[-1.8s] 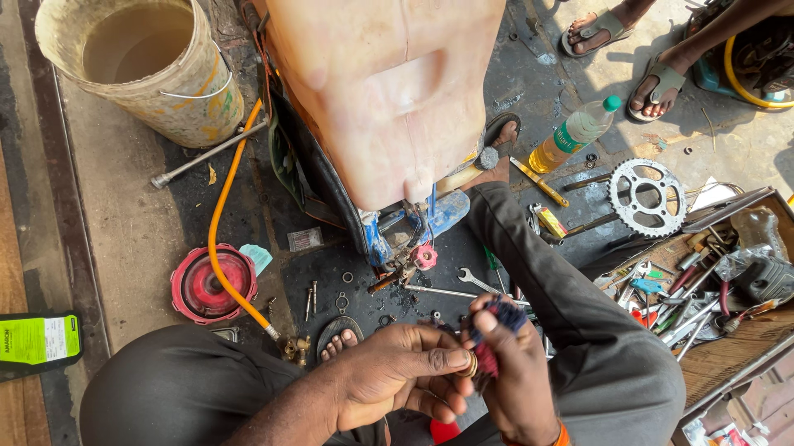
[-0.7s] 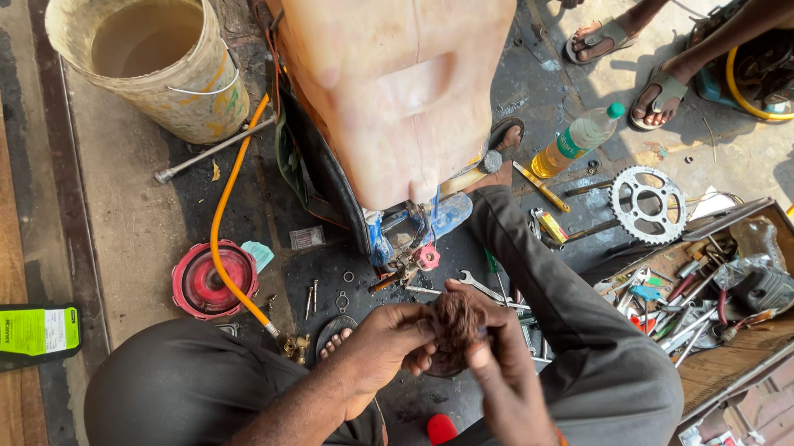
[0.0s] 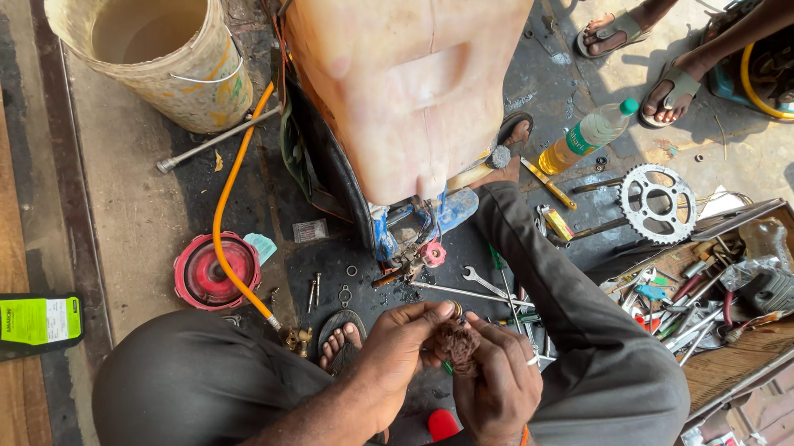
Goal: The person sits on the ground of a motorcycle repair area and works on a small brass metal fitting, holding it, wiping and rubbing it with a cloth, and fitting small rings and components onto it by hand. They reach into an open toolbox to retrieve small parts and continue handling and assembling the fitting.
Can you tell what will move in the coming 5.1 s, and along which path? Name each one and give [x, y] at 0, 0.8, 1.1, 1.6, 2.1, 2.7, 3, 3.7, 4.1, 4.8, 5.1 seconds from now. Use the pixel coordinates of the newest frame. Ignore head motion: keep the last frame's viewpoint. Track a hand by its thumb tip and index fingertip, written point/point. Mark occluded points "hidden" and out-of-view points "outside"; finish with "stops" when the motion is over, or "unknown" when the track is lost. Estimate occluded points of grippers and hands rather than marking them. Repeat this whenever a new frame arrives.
dark red, blue and brown rag: [457, 346] [499, 355] [499, 355] [502, 348] [473, 399] [487, 420] [513, 434] [568, 364] [496, 435] [492, 423] [482, 438]
small brass ring fitting: [454, 312] [448, 316] [447, 309] hidden hidden hidden [503, 374] [493, 369] [487, 366] [474, 379] [476, 373]
left hand: [443, 307]/[455, 323] [448, 314]/[452, 319] [438, 293]/[445, 306] [442, 298]/[445, 320] [462, 320]/[448, 332] [488, 371]/[479, 358] [496, 400]/[497, 357] [484, 375]/[478, 356] [487, 377]/[486, 374] [482, 372]/[472, 371] [485, 376]/[474, 378]
right hand: [450, 341]/[463, 328] [522, 294]/[493, 297] [515, 312]/[503, 310] [485, 328]/[489, 311] [456, 361]/[458, 335] [496, 387]/[478, 369] [527, 389]/[497, 372] [503, 402]/[492, 374] [500, 404]/[482, 376] [500, 411]/[480, 379] [497, 405]/[475, 382]

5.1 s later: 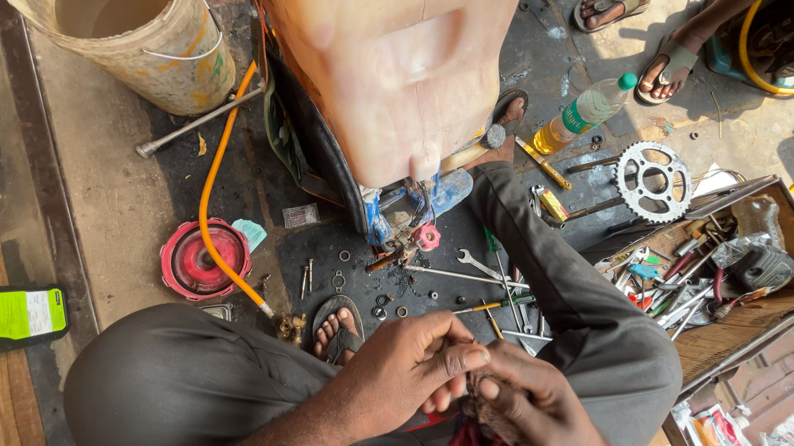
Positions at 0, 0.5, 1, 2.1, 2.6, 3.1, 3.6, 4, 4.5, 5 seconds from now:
dark red, blue and brown rag: [479, 419] [499, 407] [497, 413] [476, 418] [503, 387] [530, 337] [478, 304] [565, 285] [501, 315] [423, 315]
small brass ring fitting: [473, 355] [477, 345] [472, 340] hidden hidden [442, 318] [277, 252] [123, 191] [335, 280] [334, 286]
left hand: [482, 359]/[470, 361] [473, 365]/[481, 332] [483, 357]/[461, 343] [474, 345]/[457, 361] [472, 339]/[458, 368] [443, 299]/[469, 318] [430, 289]/[436, 293] [127, 193]/[122, 181] [340, 263]/[335, 260] [255, 256]/[263, 251]
right hand: [494, 386]/[471, 364] [503, 379]/[474, 352] [489, 380]/[467, 363] [481, 386]/[461, 357] [492, 383]/[474, 358] [586, 309]/[550, 266] [476, 305]/[479, 288] [583, 253]/[553, 249] [496, 287]/[499, 279] [390, 308]/[397, 296]

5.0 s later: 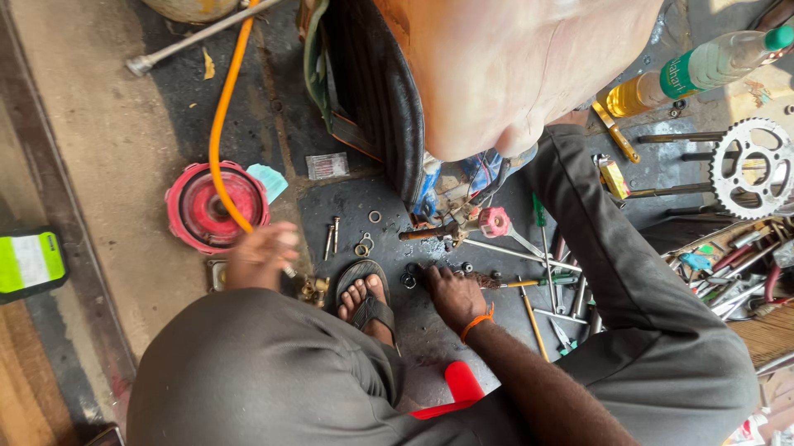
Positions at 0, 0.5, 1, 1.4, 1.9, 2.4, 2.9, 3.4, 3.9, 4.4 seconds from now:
dark red, blue and brown rag: [459, 292] [519, 356] [577, 397] [539, 384] [615, 401] [530, 356] [563, 376] [570, 360] [623, 354] [578, 339]
small brass ring fitting: [458, 301] [498, 330] [530, 355] hidden hidden hidden [528, 310] [549, 378] [548, 346] [578, 380]
left hand: [282, 222]/[291, 214] [519, 425]/[514, 359] [533, 364]/[543, 334] [515, 364]/[511, 367] [544, 415]/[522, 410] [517, 354]/[507, 347] [528, 314]/[532, 313] [543, 362]/[552, 371] [543, 363]/[536, 344] [565, 400]/[561, 382]
right hand: [424, 282]/[431, 268] [514, 335]/[484, 318] [637, 361]/[578, 320] [541, 407]/[536, 357] [657, 396]/[622, 363] [542, 382]/[554, 337] [613, 348]/[578, 325] [558, 369]/[550, 344] [672, 373]/[629, 296] [579, 330]/[577, 311]

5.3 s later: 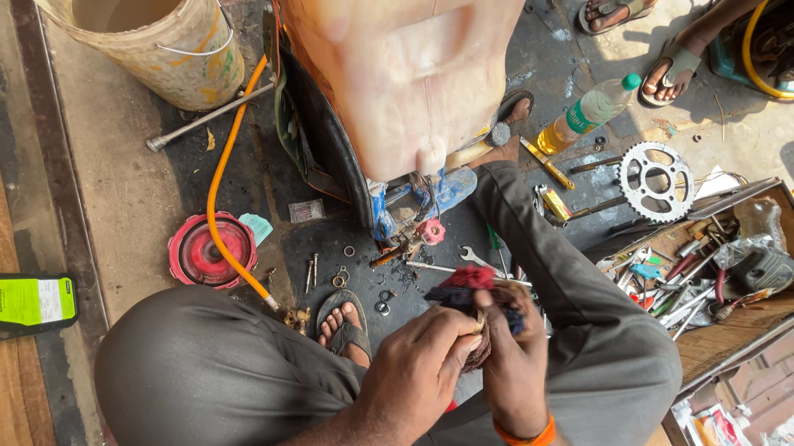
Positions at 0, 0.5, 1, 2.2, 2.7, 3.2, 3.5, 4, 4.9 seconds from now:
dark red, blue and brown rag: [478, 304] [512, 278] [494, 315] [460, 287] [480, 291] [467, 367] [474, 357] [474, 382] [490, 400]
small brass ring fitting: [480, 321] [485, 322] [467, 336] [449, 308] [440, 313] [460, 305] [460, 309] [461, 317] [464, 325]
left hand: [476, 341]/[475, 322] [469, 318]/[487, 324] [456, 312]/[461, 345] [443, 298]/[465, 312] [426, 308]/[443, 273] [461, 321]/[453, 295] [465, 330]/[454, 337] [463, 321]/[463, 319] [473, 341]/[467, 321]
right hand: [481, 308]/[476, 302] [515, 318]/[495, 293] [517, 293]/[490, 296] [468, 319]/[463, 292] [464, 330]/[463, 307] [491, 329]/[464, 313] [477, 373]/[451, 337] [505, 345]/[477, 335] [485, 360]/[451, 340]

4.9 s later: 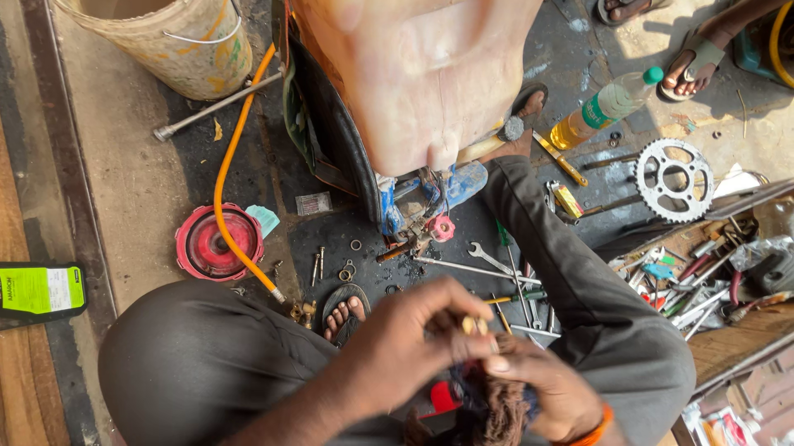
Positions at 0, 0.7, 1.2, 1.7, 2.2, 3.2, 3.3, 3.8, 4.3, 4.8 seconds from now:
dark red, blue and brown rag: [496, 399] [466, 340] [524, 344] [505, 325] [513, 322] [493, 326] stops
small brass ring fitting: [473, 326] [460, 312] [451, 302] [386, 249] [396, 275] [407, 303] [407, 303] hidden hidden hidden
left hand: [483, 345]/[477, 323] [472, 324]/[455, 311] [445, 299]/[468, 302] [364, 249]/[377, 244] [319, 254]/[325, 252] [108, 392]/[105, 343] [158, 384]/[113, 327] [402, 300]/[392, 277] [509, 220]/[509, 219] [624, 126]/[614, 122]
right hand: [494, 362]/[458, 340] [473, 349]/[459, 324] [566, 330]/[537, 323] [527, 292]/[529, 306] [430, 311]/[435, 289] [411, 285]/[418, 284] [405, 295]/[418, 283] [399, 325]/[406, 297] [664, 434]/[706, 418] [704, 432]/[714, 434]

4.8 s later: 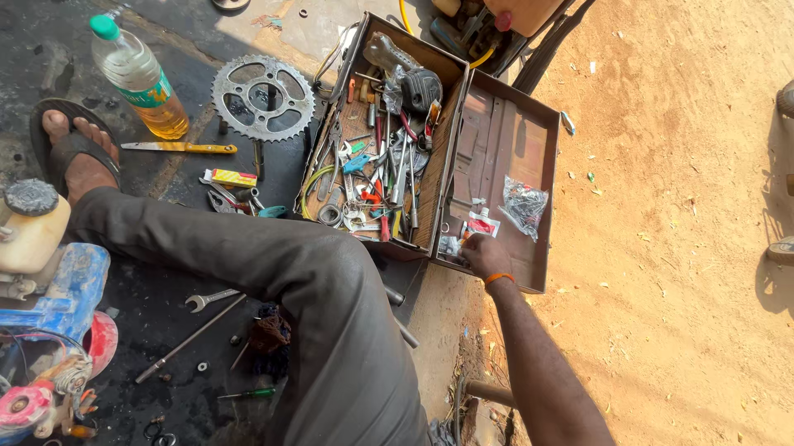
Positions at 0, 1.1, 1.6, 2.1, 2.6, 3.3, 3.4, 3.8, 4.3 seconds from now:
small brass ring fitting: hidden hidden outside [93, 439] outside outside outside outside outside
small black rubber seal ring: hidden hidden [315, 282] outside outside hidden hidden hidden hidden
left hand: [76, 112]/[93, 105] [95, 175]/[112, 161] outside outside outside outside outside outside outside
right hand: [450, 247]/[458, 240] [438, 255]/[444, 250] [329, 281]/[323, 268] outside outside outside outside outside outside

